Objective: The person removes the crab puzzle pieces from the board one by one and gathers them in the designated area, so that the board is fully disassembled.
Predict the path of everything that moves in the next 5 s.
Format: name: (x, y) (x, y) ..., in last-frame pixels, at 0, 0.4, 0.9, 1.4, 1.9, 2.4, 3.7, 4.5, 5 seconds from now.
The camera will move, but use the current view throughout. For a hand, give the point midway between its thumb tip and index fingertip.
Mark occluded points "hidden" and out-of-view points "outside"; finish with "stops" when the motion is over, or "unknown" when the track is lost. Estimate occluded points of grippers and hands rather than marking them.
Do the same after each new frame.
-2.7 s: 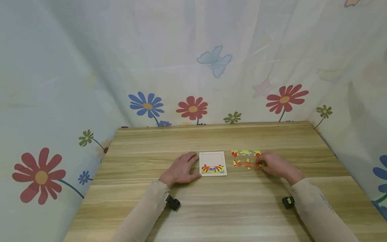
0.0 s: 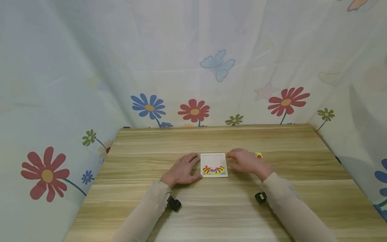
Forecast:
right hand: (223, 160) (215, 161) (208, 164) (203, 166) stops

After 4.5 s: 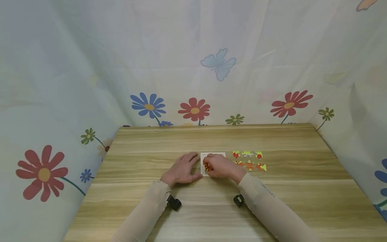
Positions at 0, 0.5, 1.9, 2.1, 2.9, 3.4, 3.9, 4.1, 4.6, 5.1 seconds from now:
corner puzzle piece with red crab legs on yellow: (207, 167) (207, 167) (219, 168) (223, 169) (236, 171) (241, 176) (242, 179) stops
right hand: (202, 167) (202, 167) (213, 168) (217, 169) (230, 172) (235, 176) stops

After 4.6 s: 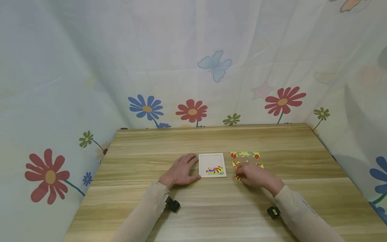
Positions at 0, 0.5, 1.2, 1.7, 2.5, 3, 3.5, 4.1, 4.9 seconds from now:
right hand: (234, 176) (234, 176) (222, 170) (212, 169) (208, 171) stops

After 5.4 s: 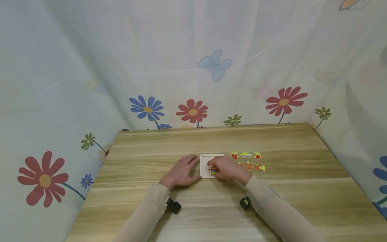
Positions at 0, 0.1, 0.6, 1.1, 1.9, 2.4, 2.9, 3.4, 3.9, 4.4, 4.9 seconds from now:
edge puzzle piece with purple striped crab belly: (213, 170) (214, 170) (214, 168) (215, 168) (224, 168) (231, 168) (239, 170) (246, 173) (248, 175) stops
right hand: (207, 169) (208, 168) (208, 168) (209, 168) (219, 167) (225, 167) (233, 169) (239, 171) (243, 174) (246, 176) (246, 176)

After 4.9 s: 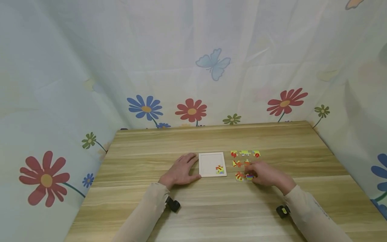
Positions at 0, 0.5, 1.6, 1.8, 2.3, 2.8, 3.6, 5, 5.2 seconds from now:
edge puzzle piece with purple striped crab belly: (249, 176) (249, 176) hidden hidden (247, 185) stops
right hand: (245, 176) (244, 176) (230, 173) (227, 171) (218, 170) (213, 171) (210, 174) stops

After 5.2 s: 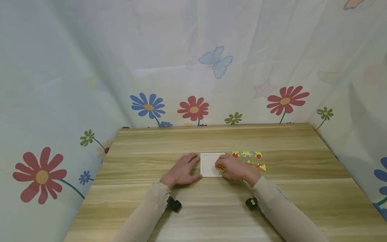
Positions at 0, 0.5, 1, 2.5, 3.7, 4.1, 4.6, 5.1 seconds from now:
corner puzzle piece with crab legs and blue patch: (221, 169) (222, 170) (221, 169) (231, 165) (252, 168) (260, 169) (264, 173) (266, 175)
right hand: (215, 170) (215, 168) (214, 170) (222, 167) (244, 168) (250, 169) (255, 173) (257, 175)

